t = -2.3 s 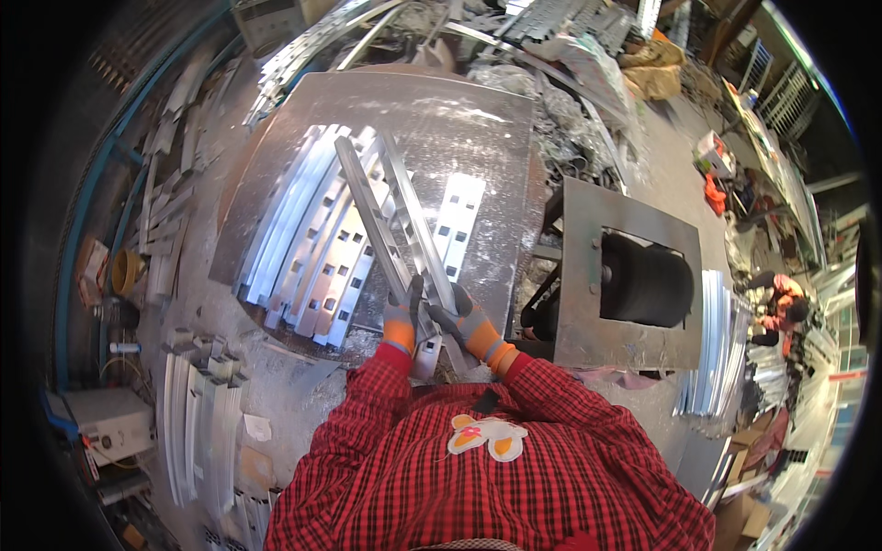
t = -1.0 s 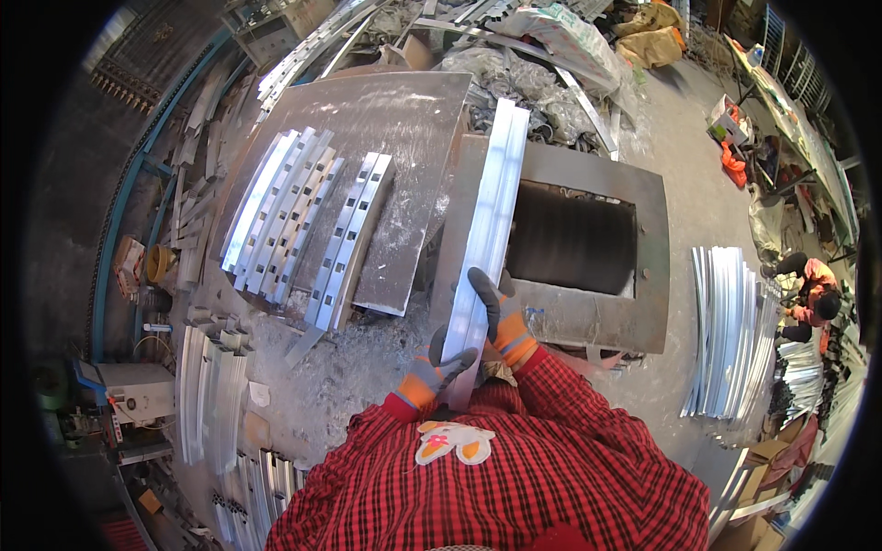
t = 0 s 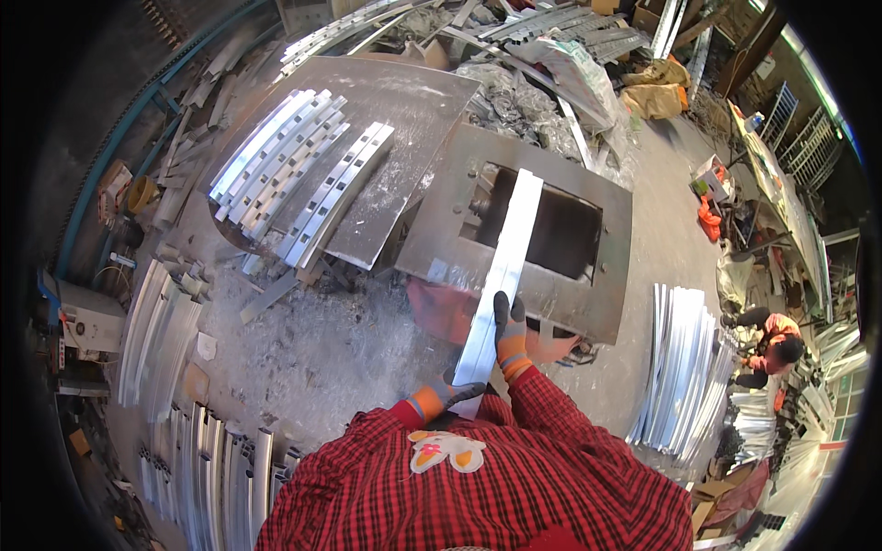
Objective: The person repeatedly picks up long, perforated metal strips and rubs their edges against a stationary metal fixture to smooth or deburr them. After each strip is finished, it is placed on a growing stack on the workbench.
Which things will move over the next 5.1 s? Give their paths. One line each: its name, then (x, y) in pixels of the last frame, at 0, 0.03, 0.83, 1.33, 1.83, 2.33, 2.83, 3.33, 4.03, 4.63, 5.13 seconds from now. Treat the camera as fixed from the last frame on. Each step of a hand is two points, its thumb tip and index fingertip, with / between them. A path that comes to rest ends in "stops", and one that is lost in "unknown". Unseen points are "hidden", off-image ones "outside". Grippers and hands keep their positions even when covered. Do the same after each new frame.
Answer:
pair of perforated metal tubes: (502, 282) (502, 278) (510, 294) (512, 249) (513, 287) (510, 284) (534, 226) (514, 301) (522, 276) (526, 246) (525, 275)
left hand: (480, 386)/(476, 370) (486, 380)/(480, 364) (484, 405)/(476, 391) (498, 340)/(486, 320) (501, 376)/(494, 363) (494, 360)/(501, 366) (531, 301)/(511, 289) (499, 390)/(482, 374) (518, 352)/(506, 350) (533, 329)/(500, 308) (513, 361)/(501, 354)
right hand: (497, 298)/(504, 289) (499, 293)/(513, 281) (473, 336)/(482, 301) (490, 261)/(496, 229) (489, 310)/(490, 287) (502, 294)/(507, 268) (514, 232)/(522, 213) (483, 330)/(493, 303) (492, 288)/(522, 261) (519, 262)/(526, 249) (513, 301)/(538, 281)

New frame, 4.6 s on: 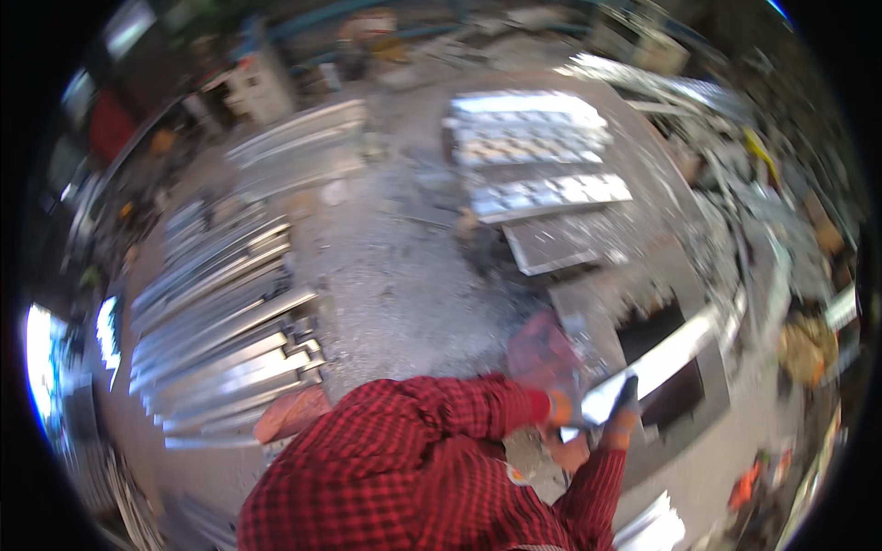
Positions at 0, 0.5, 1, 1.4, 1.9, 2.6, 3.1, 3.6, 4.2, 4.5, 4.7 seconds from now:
pair of perforated metal tubes: (644, 373) (624, 392) (632, 381) (651, 378) (608, 400) (625, 388) (595, 403) (605, 404) (656, 377) (592, 395) (583, 400)
left hand: (589, 432)/(583, 395) (557, 438)/(550, 426) (558, 430)/(549, 420) (588, 420)/(582, 405) (518, 451)/(522, 440) (542, 443)/(543, 431) (503, 439)/(500, 433) (536, 450)/(533, 434) (607, 415)/(596, 400) (501, 444)/(506, 425) (484, 448)/(488, 428)
right hand: (628, 379)/(638, 375) (598, 400)/(624, 405) (606, 391)/(634, 396) (617, 371)/(653, 377) (563, 414)/(596, 414) (580, 395)/(615, 401) (551, 422)/(568, 414) (582, 426)/(595, 420) (642, 360)/(667, 351) (547, 393)/(582, 385) (532, 399)/(568, 390)

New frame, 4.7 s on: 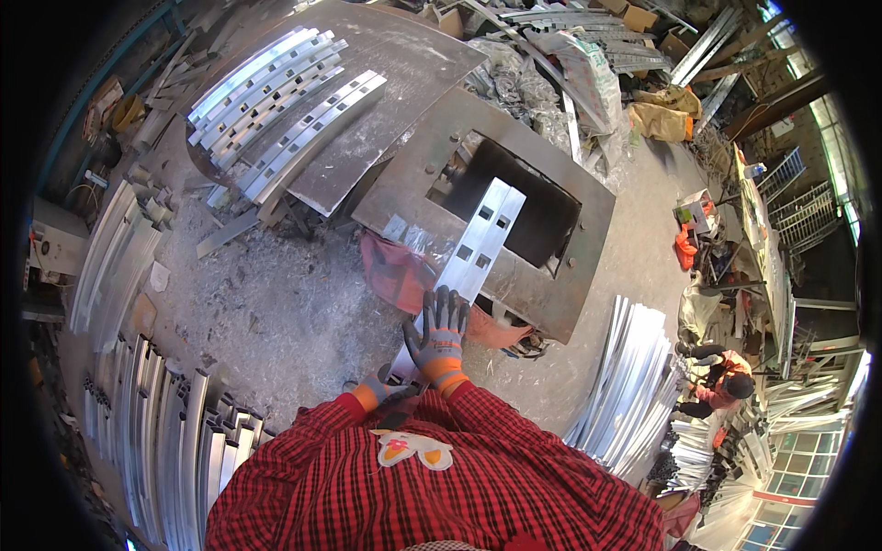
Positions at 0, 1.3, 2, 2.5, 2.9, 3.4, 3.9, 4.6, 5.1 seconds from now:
pair of perforated metal tubes: (456, 285) (453, 276) (493, 226) (483, 243) (442, 285) (457, 218) (440, 290) (496, 210) (460, 275)
left hand: (412, 391)/(402, 370) (422, 366)/(424, 358) (472, 314)/(449, 282) (446, 338)/(426, 303) (396, 390)/(386, 352) (387, 380)/(384, 338) (351, 367)/(324, 316) (460, 283)/(445, 280) (419, 372)/(414, 359)
right hand: (407, 322)/(431, 289) (465, 302)/(481, 282) (469, 265)/(502, 246) (447, 258)/(469, 229) (491, 279)/(474, 272) (477, 259)/(428, 227) (408, 330)/(387, 297) (497, 217)/(478, 196) (413, 307)/(430, 276)

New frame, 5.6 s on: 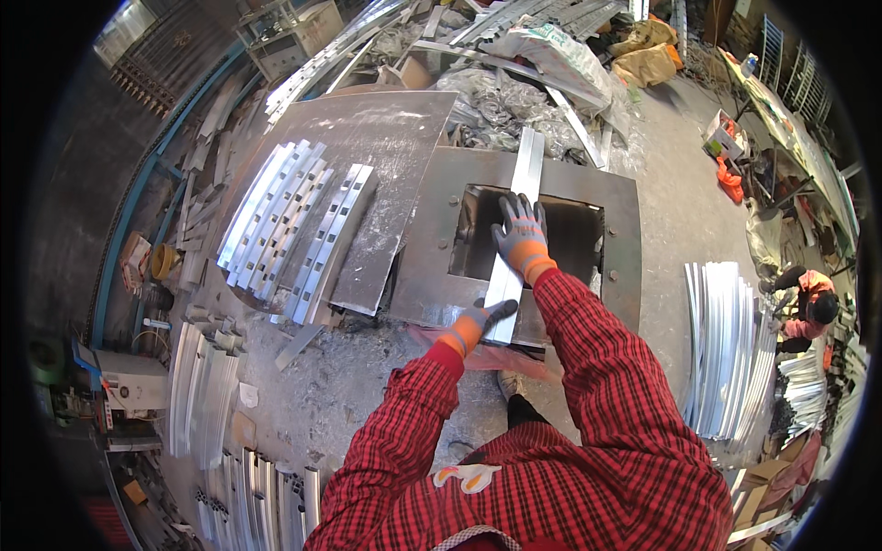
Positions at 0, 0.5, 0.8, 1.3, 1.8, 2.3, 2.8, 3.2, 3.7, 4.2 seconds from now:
pair of perforated metal tubes: (517, 231) (492, 313) (496, 316) (500, 244) (480, 323) (495, 256) (494, 311) (495, 299) (499, 279) (498, 315)
left hand: (512, 307)/(499, 309) (475, 422)/(476, 415) (466, 419)/(472, 415) (500, 338)/(489, 324) (477, 438)/(471, 421) (490, 337)/(489, 334) (480, 418)/(479, 411) (478, 399)/(473, 391) (487, 375)/(477, 365) (484, 421)/(489, 411)
right hand: (494, 228)/(503, 198) (463, 356)/(469, 326) (475, 348)/(482, 321) (489, 255)/(519, 243) (469, 382)/(487, 354) (508, 259)/(521, 242) (468, 334)/(480, 299) (471, 312)/(484, 273) (474, 287)/(491, 252) (491, 332)/(512, 298)

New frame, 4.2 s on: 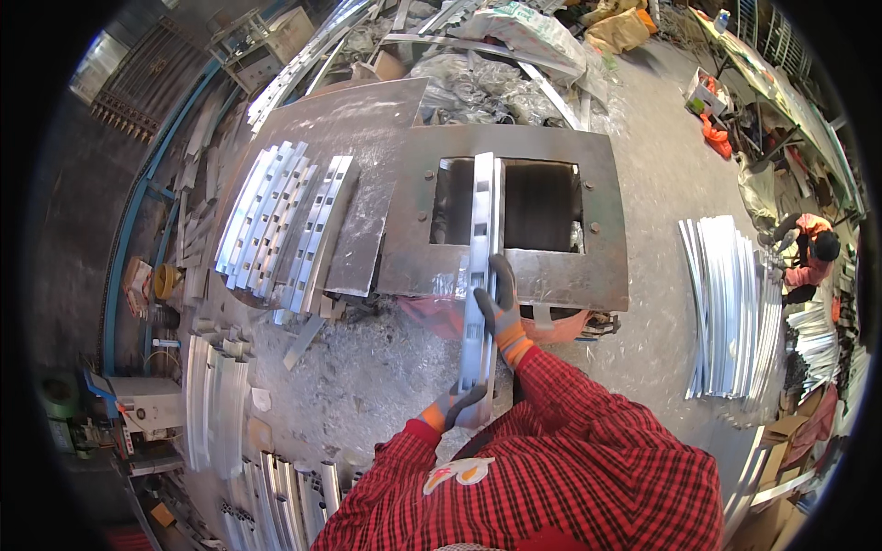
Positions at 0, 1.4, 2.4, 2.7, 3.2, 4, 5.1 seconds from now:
pair of perforated metal tubes: (484, 278) (501, 282) (508, 247) (499, 309) (497, 234) (457, 308) (318, 232)
left hand: (481, 387)/(487, 379) (471, 365)/(480, 359) (509, 320)/(497, 319) (498, 400)/(486, 386) (506, 303)/(493, 299) (446, 387)/(445, 364) (326, 294)/(296, 267)
right hand: (478, 295)/(495, 260) (487, 318)/(513, 278) (476, 245)/(483, 212) (468, 326)/(478, 287) (472, 225)/(478, 193) (439, 300)/(451, 268) (313, 242)/(319, 246)

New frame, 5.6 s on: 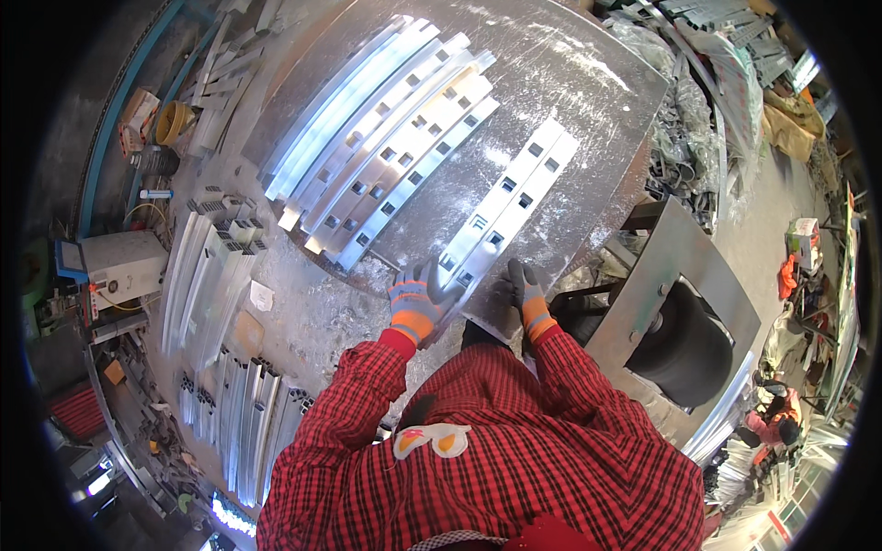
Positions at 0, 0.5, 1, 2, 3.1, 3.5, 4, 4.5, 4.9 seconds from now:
pair of perforated metal tubes: (496, 220) (499, 232) (443, 336) (408, 536) (428, 512) (430, 493) stops
bundle of perforated metal tubes: (493, 231) (487, 234) (426, 316) (417, 540) (432, 513) (440, 496) stops
left hand: (456, 296)/(425, 253) (472, 287)/(453, 262) (451, 356)/(423, 324) (404, 531)/(417, 517) (435, 501)/(436, 496) (448, 480)/(456, 474) (452, 475)/(463, 480) (470, 480)/(475, 473) (490, 505)/(496, 498)
right hand: (513, 264)/(505, 266) (510, 265)/(473, 263) (473, 313)/(435, 317) (391, 528)/(412, 520) (427, 502)/(425, 494) (442, 480)/(429, 475) (431, 478)/(423, 474) (441, 473)/(440, 463) outside

